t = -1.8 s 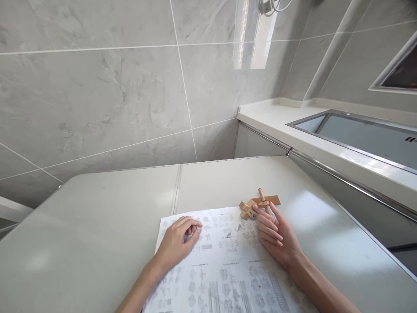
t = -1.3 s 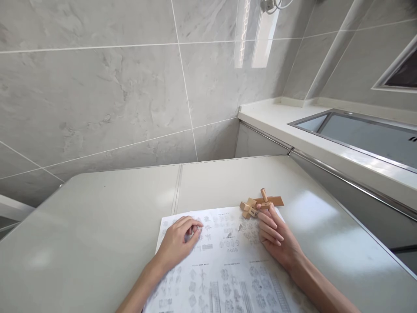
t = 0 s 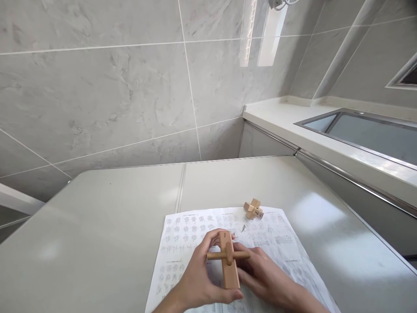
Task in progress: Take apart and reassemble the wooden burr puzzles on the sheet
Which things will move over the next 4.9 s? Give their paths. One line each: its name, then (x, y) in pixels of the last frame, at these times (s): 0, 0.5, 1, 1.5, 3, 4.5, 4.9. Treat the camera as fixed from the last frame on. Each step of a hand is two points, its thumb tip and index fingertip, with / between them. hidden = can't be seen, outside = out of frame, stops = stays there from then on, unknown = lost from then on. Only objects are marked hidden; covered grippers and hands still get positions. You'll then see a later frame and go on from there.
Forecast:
flat brown wooden slat with T-shaped notch: (229, 260) (225, 258) (223, 260) (225, 258) (226, 254) (175, 226) (175, 227)
flat brown wooden slat with closed slot, marked 2: (229, 254) (229, 254) (223, 256) (218, 255) (225, 252) (222, 252) (220, 251)
flat brown wooden slat with wide notch, marked 1: (229, 256) (220, 255) (221, 253) (230, 251) (228, 250) stops
left hand: (243, 303)/(228, 233) (240, 298)/(224, 232) (241, 303)/(223, 237) (242, 305)/(224, 233) (245, 284)/(226, 234) (184, 235)/(174, 213) (186, 242)/(179, 211)
right hand: (230, 270)/(227, 274) (232, 256)/(237, 270) (240, 240)/(242, 260) (236, 248)/(242, 271) (240, 249)/(235, 253) stops

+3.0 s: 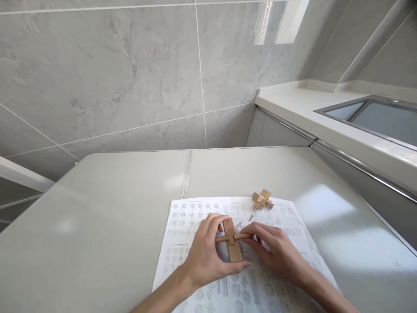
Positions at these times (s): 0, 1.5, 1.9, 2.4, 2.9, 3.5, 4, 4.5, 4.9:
flat brown wooden slat with T-shaped notch: (233, 241) (179, 211) stops
flat brown wooden slat with closed slot, marked 2: (231, 238) (228, 238) (227, 237) (224, 249) (221, 257) (210, 248) (209, 247) (181, 215) (161, 214)
flat brown wooden slat with wide notch, marked 1: (235, 237) (233, 240) (233, 238) (231, 249) (229, 252) (229, 247) (228, 246) (226, 241) (219, 233)
left hand: (251, 270)/(233, 221) (189, 220)/(178, 198) (191, 226)/(184, 196) (210, 247)/(224, 234) (211, 259)/(227, 239) (208, 243)/(219, 231) (210, 243)/(218, 232) (182, 209)/(186, 197) (161, 209)/(167, 201)
right hand: (247, 236)/(241, 240) (246, 239)/(241, 240) (247, 239)/(240, 241) (240, 249)/(237, 255) (236, 253)/(234, 260) (236, 248)/(236, 257) (235, 247)/(237, 255) (236, 243)/(239, 253) (227, 235)/(231, 246)

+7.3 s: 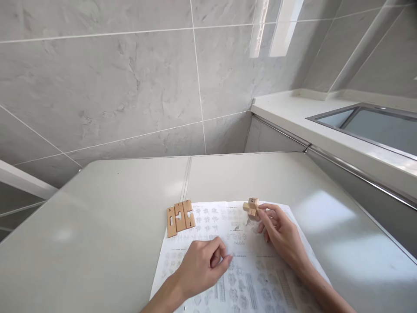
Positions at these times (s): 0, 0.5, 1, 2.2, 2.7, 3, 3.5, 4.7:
pale wooden block with narrow notch: (251, 207) (229, 246) (227, 265) (228, 261) (226, 248) (232, 258) (242, 248) hidden
pale wooden block with wide notch: (251, 208) (228, 245) (229, 263) (230, 259) (227, 249) (234, 260) (215, 236) (233, 251)
pale wooden block with stepped notch: (251, 205) (229, 243) (224, 261) (225, 256) (225, 254) (229, 261) (212, 241) (227, 255)
left hand: (230, 258)/(223, 264) (242, 277)/(225, 227) (245, 308)/(240, 248) (248, 294)/(235, 242) (234, 265)/(233, 246) (234, 263)/(241, 255) (214, 235)/(222, 232) (240, 281)/(230, 240)
right hand: (260, 212)/(258, 210) (241, 243)/(237, 252) (231, 274)/(230, 286) (229, 261)/(229, 262) (236, 256)/(234, 249) (232, 271)/(227, 242) (245, 258)/(240, 229) (242, 256)/(237, 259)

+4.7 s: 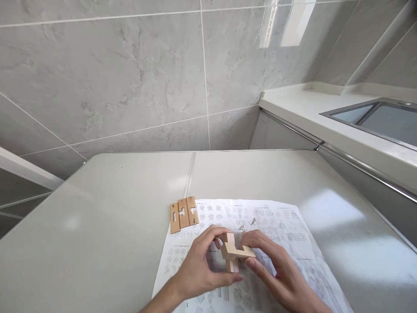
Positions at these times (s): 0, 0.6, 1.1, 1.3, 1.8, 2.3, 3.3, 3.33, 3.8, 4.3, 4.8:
pale wooden block with narrow notch: hidden (244, 247) (244, 247) (244, 247) (242, 247) (234, 252) (185, 257) (179, 258) (163, 250) (167, 248) (167, 248)
pale wooden block with wide notch: (238, 251) (262, 250) (255, 247) (255, 247) (250, 248) (242, 252) (192, 253) (187, 253) (170, 243) (174, 241) (174, 241)
pale wooden block with stepped notch: (231, 255) (232, 251) (233, 249) (233, 248) (233, 248) (226, 255) (178, 265) (172, 267) (156, 258) (161, 255) (161, 255)
left hand: (245, 282)/(234, 239) (239, 275)/(235, 238) (240, 272)/(236, 231) (241, 273)/(237, 232) (241, 273)/(236, 231) (244, 280)/(240, 233) (199, 263)/(188, 232) (193, 262)/(182, 233) (177, 247)/(162, 227) (158, 219)/(156, 211) (162, 200)/(162, 200)
right hand: (248, 257)/(242, 260) (263, 227)/(270, 249) (254, 232)/(251, 235) (253, 233)/(248, 234) (249, 237)/(240, 237) (246, 239)/(237, 238) (244, 238)/(240, 242) (244, 238)/(240, 242) (243, 240)/(240, 245) (244, 241)/(240, 246) (243, 243)/(240, 252)

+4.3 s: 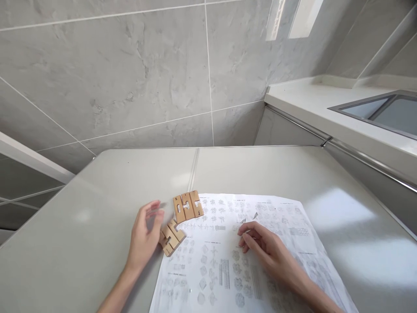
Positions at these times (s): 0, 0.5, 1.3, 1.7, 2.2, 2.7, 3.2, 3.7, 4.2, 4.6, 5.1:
flat brown wooden slat with T-shaped notch: (188, 206) (188, 206) (188, 206) (188, 206) (188, 206) (188, 206) (188, 206) (191, 205) (226, 223) (234, 226) (234, 225)
flat brown wooden slat with closed slot, marked 2: (179, 210) (179, 210) (179, 210) (179, 210) (179, 210) (179, 210) (179, 209) (182, 209) (216, 222) (220, 224) (219, 216)
flat brown wooden slat with wide notch, marked 1: (197, 204) (197, 204) (197, 204) (197, 204) (197, 204) (197, 204) (197, 204) (200, 204) (235, 223) (244, 226) (244, 226)
left hand: (162, 210)/(160, 203) (166, 193)/(166, 193) (168, 194)/(168, 193) (168, 194)/(168, 194) (168, 194)/(168, 195) (168, 195)/(169, 195) (182, 208)/(178, 195) (194, 218)/(197, 200) (225, 243)/(237, 216) (230, 247)/(233, 209) (218, 225)/(221, 213)
right hand: (245, 233)/(241, 238) (244, 234)/(241, 243) (243, 236)/(240, 245) (242, 236)/(240, 246) (242, 237)/(240, 245) (242, 236)/(239, 245) (241, 237)/(239, 245) (243, 239)/(239, 246) (248, 235)/(244, 240) (244, 241)/(241, 228) (244, 241)/(243, 232)

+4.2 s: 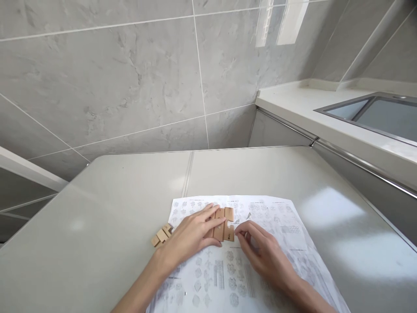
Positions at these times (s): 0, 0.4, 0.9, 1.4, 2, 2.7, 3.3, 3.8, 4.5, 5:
flat brown wooden slat with closed slot, marked 2: (210, 224) (214, 226) (213, 219) (216, 216) (230, 232) (229, 235) (220, 220) (218, 218) (222, 220) (223, 219)
flat brown wooden slat with wide notch, marked 1: (229, 224) (237, 227) (238, 228) (239, 233) (230, 264) (231, 263) (225, 243) (226, 244) (227, 245) (229, 241)
left hand: (220, 245)/(230, 218) (224, 248)/(226, 211) (212, 227)/(215, 216) (208, 218)/(216, 215) (223, 228)/(231, 236) (221, 236)/(240, 232) (212, 227)/(224, 213) (210, 227)/(223, 211) (210, 230)/(224, 215) (210, 231)/(223, 214)
right hand: (241, 235)/(236, 240) (237, 242)/(235, 229) (238, 242)/(237, 233) (239, 244)/(240, 244) (227, 291)/(231, 281) (231, 284)/(230, 274) (235, 261)/(224, 250) (232, 259)/(225, 254) (232, 262)/(220, 253) (235, 255)/(226, 250)

